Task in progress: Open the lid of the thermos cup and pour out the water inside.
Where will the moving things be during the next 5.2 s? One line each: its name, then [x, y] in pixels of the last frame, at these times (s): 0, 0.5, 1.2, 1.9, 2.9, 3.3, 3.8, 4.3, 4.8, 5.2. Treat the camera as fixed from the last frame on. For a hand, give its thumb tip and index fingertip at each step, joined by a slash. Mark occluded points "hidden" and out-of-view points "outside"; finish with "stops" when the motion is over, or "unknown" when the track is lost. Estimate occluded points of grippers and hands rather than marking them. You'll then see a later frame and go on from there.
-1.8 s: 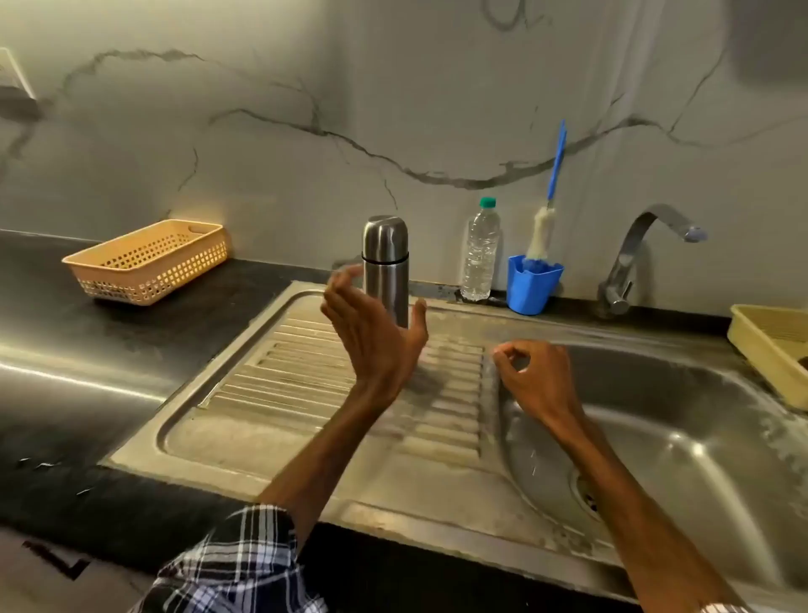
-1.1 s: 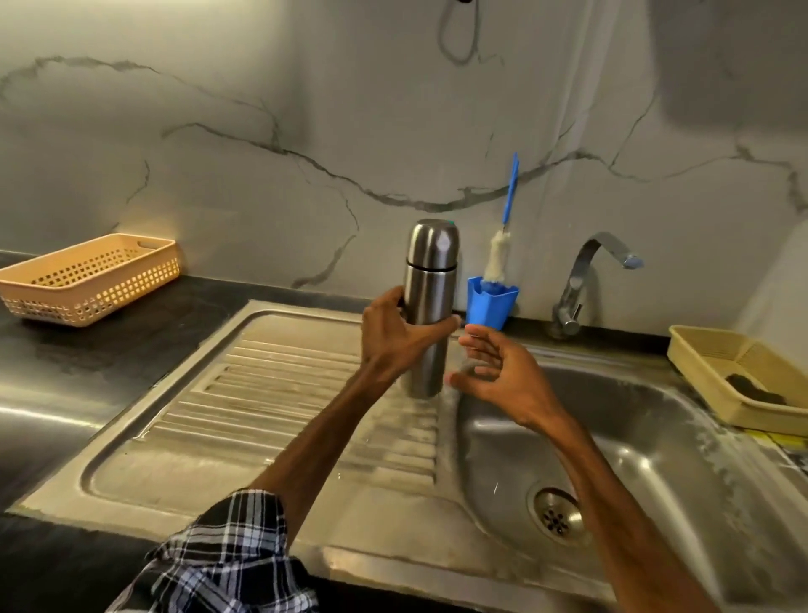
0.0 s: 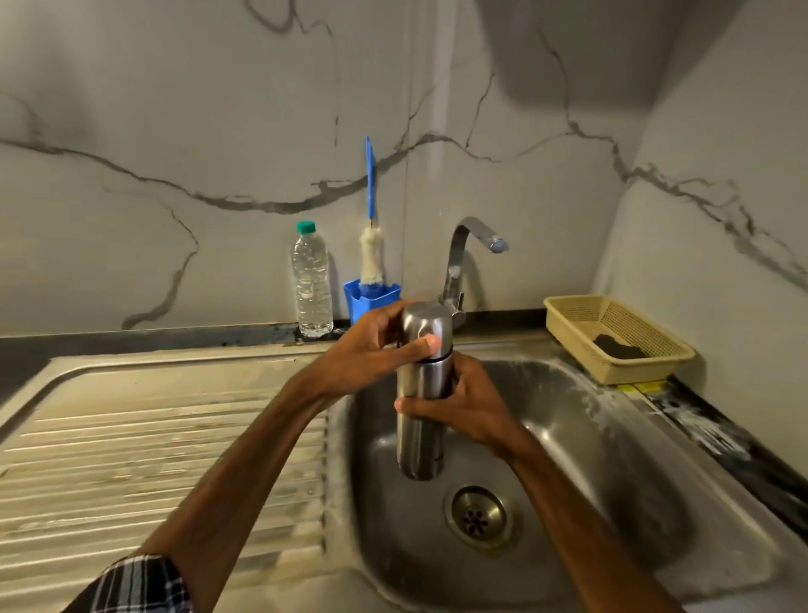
stainless steel thermos body: [423, 415] [432, 413] [425, 415] [426, 420] [393, 410] [390, 413] [387, 418] [404, 422] [414, 420] [417, 417]
steel thermos cup lid: [427, 329] [423, 330] [409, 332] [414, 333] [293, 358] [247, 368] [229, 369] [214, 373] stops
black thermos stopper: hidden hidden hidden hidden [378, 343] [372, 346] [367, 350] [400, 342] [401, 339] [405, 339]
left hand: [435, 342]/[434, 311] [455, 336]/[424, 316] [452, 340]/[413, 309] [435, 351]/[421, 322] [312, 364]/[287, 337] [261, 379]/[243, 348] [254, 383]/[221, 343] [404, 367]/[399, 332] [427, 346]/[414, 334] [420, 356]/[410, 313]
right hand: [401, 405]/[416, 362] [401, 395]/[425, 367] [391, 400]/[418, 364] [393, 405]/[420, 370] [362, 406]/[389, 371] [357, 412]/[386, 375] [352, 419]/[380, 377] [377, 417]/[400, 381] [387, 404]/[409, 381] [384, 405]/[411, 375]

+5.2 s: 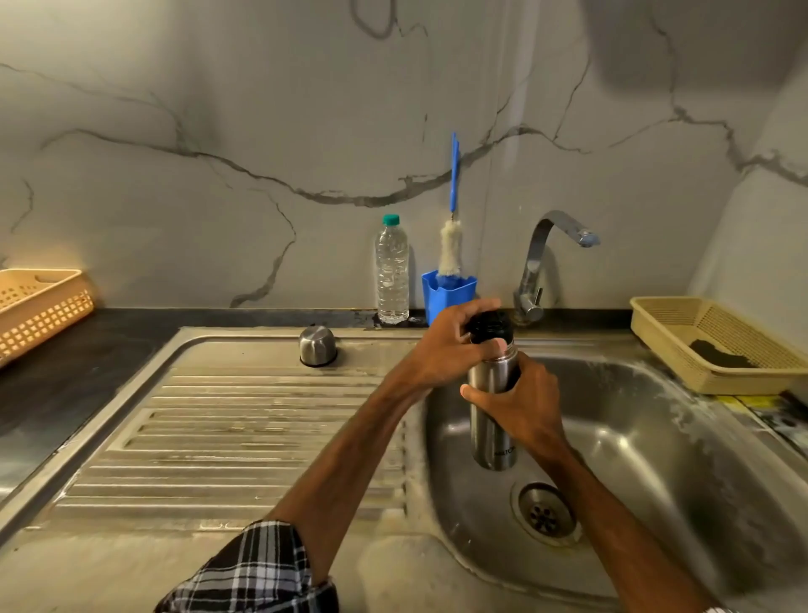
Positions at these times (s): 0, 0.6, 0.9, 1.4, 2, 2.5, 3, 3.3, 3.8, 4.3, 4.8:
stainless steel thermos body: [492, 404] [493, 402] [495, 402] [498, 403] [492, 407] [485, 404] [476, 410] [476, 408] [489, 394] [572, 396] [603, 384]
black thermos stopper: [489, 327] [490, 325] [492, 325] [492, 326] [479, 324] [411, 300] [365, 343] [363, 340] [355, 343] stops
left hand: [501, 346]/[490, 304] [508, 346]/[485, 301] [507, 339]/[480, 312] [491, 347]/[478, 304] [499, 335]/[481, 315] [430, 291]/[408, 289] [376, 346]/[360, 326] [370, 348]/[358, 326] [405, 350]/[393, 323] [478, 402]/[477, 384] [459, 400]/[456, 378]
right hand: [461, 390]/[488, 364] [462, 391]/[489, 363] [462, 391]/[492, 363] [464, 391]/[492, 362] [458, 396]/[485, 365] [455, 403]/[479, 371] [446, 410]/[469, 381] [448, 409]/[471, 377] [459, 381]/[496, 356] [535, 393]/[569, 358] [561, 406]/[570, 341]

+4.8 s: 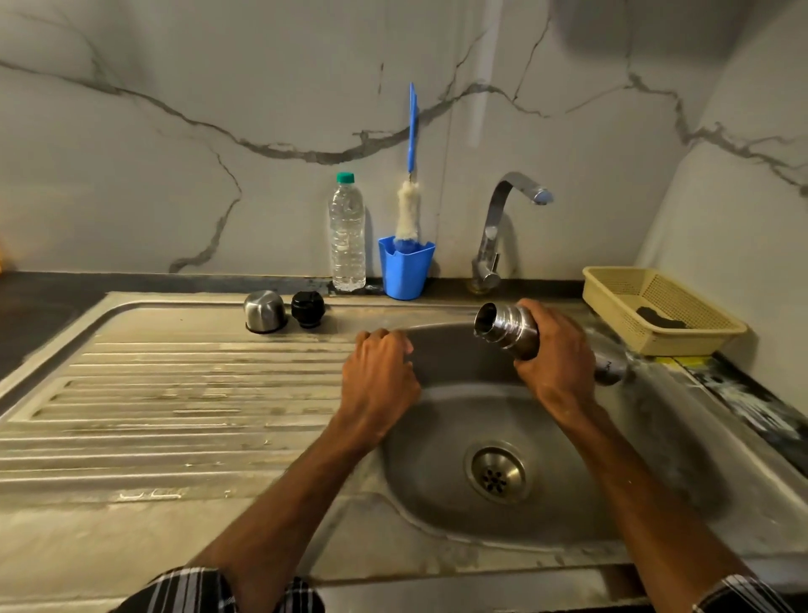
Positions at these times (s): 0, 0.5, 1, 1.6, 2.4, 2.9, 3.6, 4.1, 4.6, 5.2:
stainless steel thermos body: [553, 345] [553, 337] [549, 338] [555, 335] [557, 332] [560, 331] [562, 326] [563, 322] stops
right hand: [513, 368]/[524, 304] [514, 364]/[520, 300] [509, 363]/[515, 303] [513, 362]/[516, 303] [515, 362]/[517, 301] [516, 359]/[518, 299] [516, 356]/[517, 296] [518, 354]/[515, 293] stops

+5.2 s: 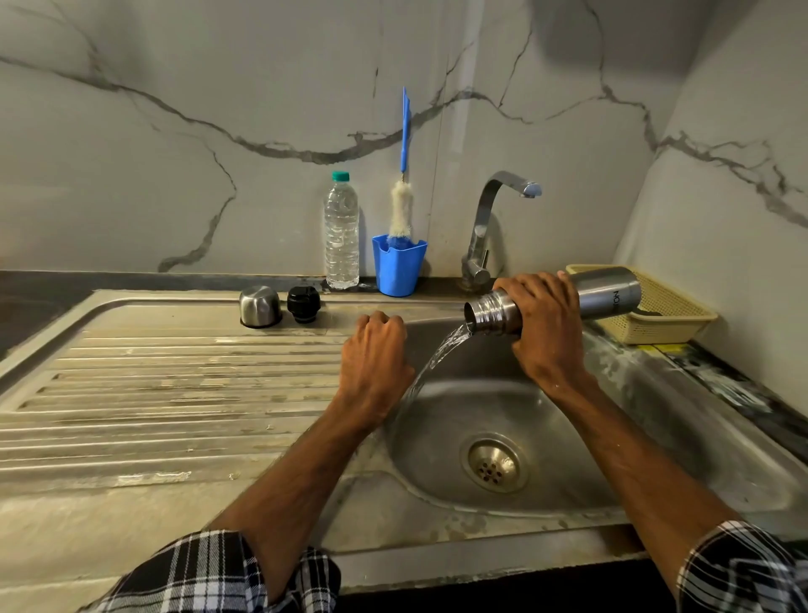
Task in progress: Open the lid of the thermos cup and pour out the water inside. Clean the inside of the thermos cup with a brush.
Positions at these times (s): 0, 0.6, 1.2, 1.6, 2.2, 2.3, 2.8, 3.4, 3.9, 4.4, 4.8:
stainless steel thermos body: [553, 302] [541, 301] [515, 275] [522, 199] [526, 263] [541, 262] [496, 277] [460, 282] [408, 293] [356, 288] [339, 287]
left hand: [406, 357]/[400, 328] [415, 363]/[406, 329] [422, 368]/[412, 332] [418, 364]/[411, 332] [417, 365]/[409, 335] [421, 367]/[411, 336] [486, 367]/[439, 326] [414, 299]/[385, 288] [423, 303]/[404, 286] [354, 281]/[340, 284] [333, 281]/[321, 284]
right hand: [512, 338]/[504, 281] [502, 342]/[488, 290] [491, 338]/[464, 303] [484, 270]/[464, 229] [494, 321]/[473, 281] [494, 317]/[481, 280] [483, 268]/[507, 243] [504, 270]/[496, 275] [463, 286]/[455, 309] [442, 222]/[440, 231] [410, 179]/[414, 183]

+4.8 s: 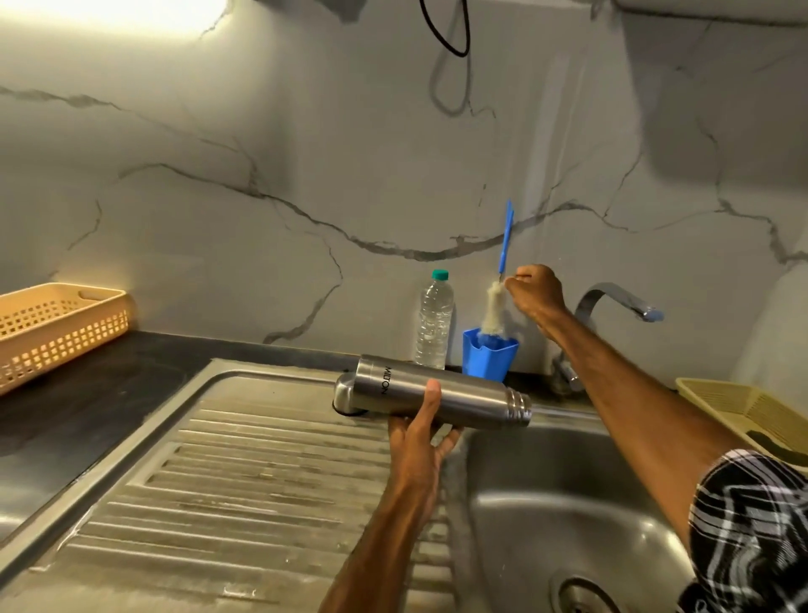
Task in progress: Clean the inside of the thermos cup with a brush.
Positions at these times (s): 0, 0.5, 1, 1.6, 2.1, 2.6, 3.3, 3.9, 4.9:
stainless steel thermos body: [438, 393] [443, 398] [445, 400] [446, 396] [440, 397] [438, 400] [445, 401] [443, 403] [408, 389]
blue and white bottle brush: [497, 283] [492, 284] [507, 275] [701, 281] [700, 448] [664, 468] [647, 468] [600, 459] [541, 466]
left hand: [437, 391]/[418, 384] [441, 394]/[425, 390] [447, 396]/[432, 394] [446, 393]/[435, 388] [441, 389]/[428, 390] [438, 392]/[430, 394] [452, 391]/[436, 398] [447, 393]/[431, 399] [407, 377]/[406, 383]
right hand: [510, 284]/[515, 289] [491, 274]/[496, 273] [513, 261]/[514, 264] [729, 265]/[729, 266] [744, 455]/[752, 451] [689, 488]/[692, 474] [662, 481]/[669, 472] [627, 467]/[614, 466] [582, 492]/[571, 485]

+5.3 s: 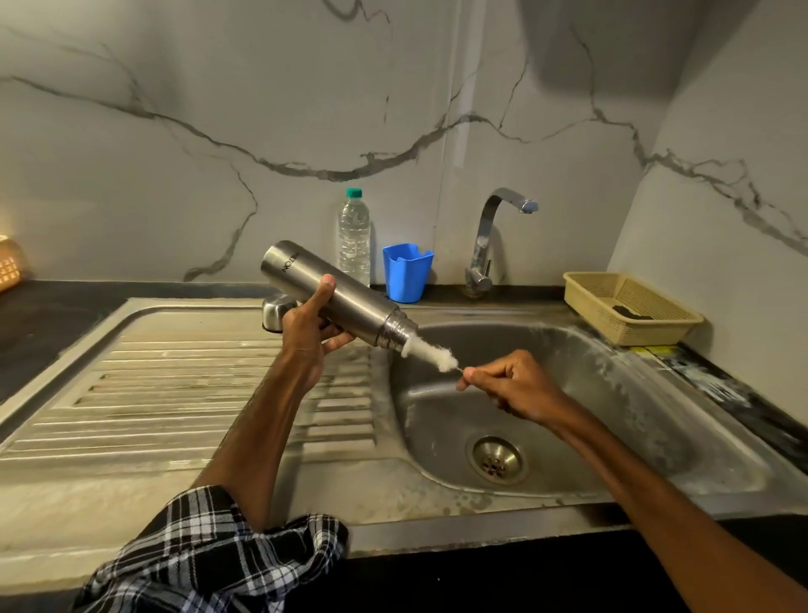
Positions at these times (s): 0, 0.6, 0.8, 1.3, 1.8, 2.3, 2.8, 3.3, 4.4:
stainless steel thermos body: [337, 297] [351, 298] [355, 300] [375, 306] [360, 298] [384, 303] [395, 306] stops
blue and white bottle brush: [439, 358] [443, 339] [441, 356] [439, 362] [449, 342] [467, 345] [471, 350] [484, 357] [470, 351]
left hand: [331, 282]/[330, 289] [345, 281]/[343, 292] [349, 284]/[349, 292] [372, 290]/[370, 299] [358, 286]/[353, 295] [378, 291]/[373, 298] [399, 299]/[392, 301] [405, 305]/[400, 304] [406, 303]/[397, 305]
right hand: [466, 367]/[458, 380] [471, 355]/[477, 360] [459, 365]/[456, 381] [446, 363]/[449, 387] [472, 356]/[467, 363] [470, 361]/[472, 341] [472, 354]/[468, 353] [490, 344]/[484, 368] [474, 358]/[467, 362]

